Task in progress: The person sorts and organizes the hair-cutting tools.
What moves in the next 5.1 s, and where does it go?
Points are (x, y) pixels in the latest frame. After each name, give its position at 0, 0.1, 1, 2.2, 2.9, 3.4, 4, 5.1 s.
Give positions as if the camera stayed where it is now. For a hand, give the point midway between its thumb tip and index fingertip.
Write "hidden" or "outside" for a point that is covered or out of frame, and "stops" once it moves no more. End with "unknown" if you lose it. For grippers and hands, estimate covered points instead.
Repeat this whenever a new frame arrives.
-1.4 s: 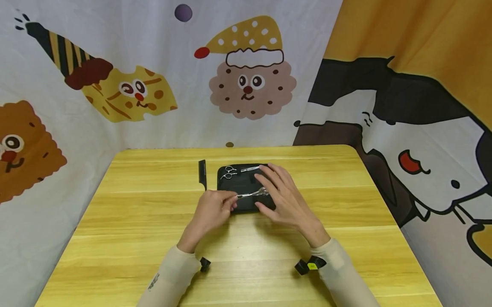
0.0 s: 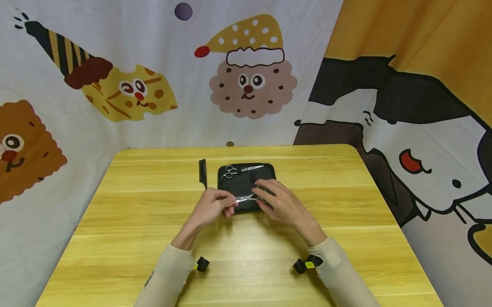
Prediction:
silver hair scissors: (244, 199) (244, 199) (243, 198) (256, 186) (268, 181) (275, 177) stops
left hand: (237, 202) (236, 203) (239, 200) (230, 186) (225, 199) stops
right hand: (256, 198) (255, 198) (256, 197) (270, 186) (280, 182) (286, 179) (287, 179) (279, 177)

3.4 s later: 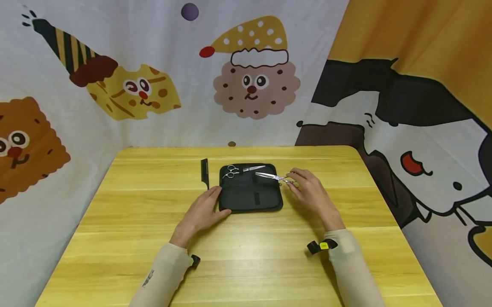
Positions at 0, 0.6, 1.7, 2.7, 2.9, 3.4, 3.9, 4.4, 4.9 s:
silver hair scissors: (277, 177) (278, 178) (275, 177) (263, 176) (261, 177) (256, 178) (251, 178) stops
right hand: (288, 180) (289, 179) (281, 178) (273, 175) (271, 175) (266, 176) (259, 177) stops

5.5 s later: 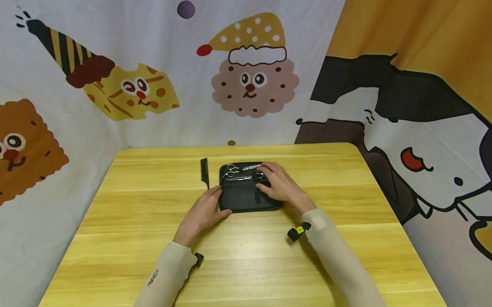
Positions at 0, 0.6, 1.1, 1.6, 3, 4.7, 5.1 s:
right hand: (258, 176) (269, 188) (275, 195) stops

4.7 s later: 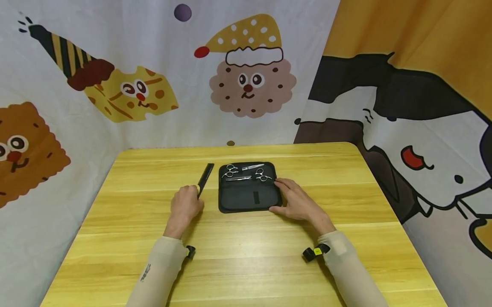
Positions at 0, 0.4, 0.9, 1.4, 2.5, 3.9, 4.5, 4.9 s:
black tail comb: (202, 183) (203, 185) (204, 185) (205, 183) (235, 175) (241, 186) (242, 191) (242, 191)
left hand: (196, 202) (195, 204) (195, 205) (195, 202) (218, 191) (222, 194) stops

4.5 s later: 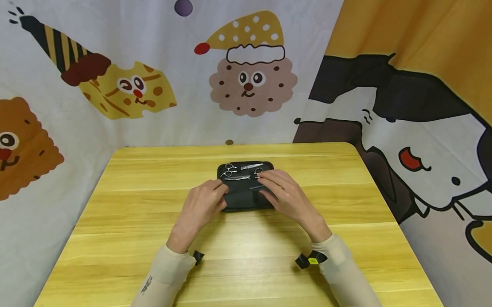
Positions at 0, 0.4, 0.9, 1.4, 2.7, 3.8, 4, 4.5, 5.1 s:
left hand: (224, 195) (225, 196) (225, 195) (232, 188) (231, 179) (229, 182) stops
right hand: (260, 186) (260, 187) (262, 187) (264, 185) (266, 192) (265, 195) (265, 195) (266, 192) (267, 187)

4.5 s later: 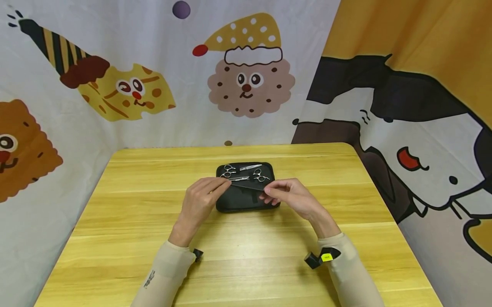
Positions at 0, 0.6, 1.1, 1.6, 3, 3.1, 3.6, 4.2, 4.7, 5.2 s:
black tail comb: (241, 187) (241, 186) (236, 188) (225, 192) (220, 195) (220, 195) (219, 198) (221, 200) (222, 202) (226, 199)
left hand: (228, 184) (224, 184) (213, 187) (208, 191) (207, 196) (207, 197) (206, 200) (208, 203) (208, 204) (212, 198)
right hand: (265, 192) (265, 187) (272, 184) (276, 189) (273, 197) stops

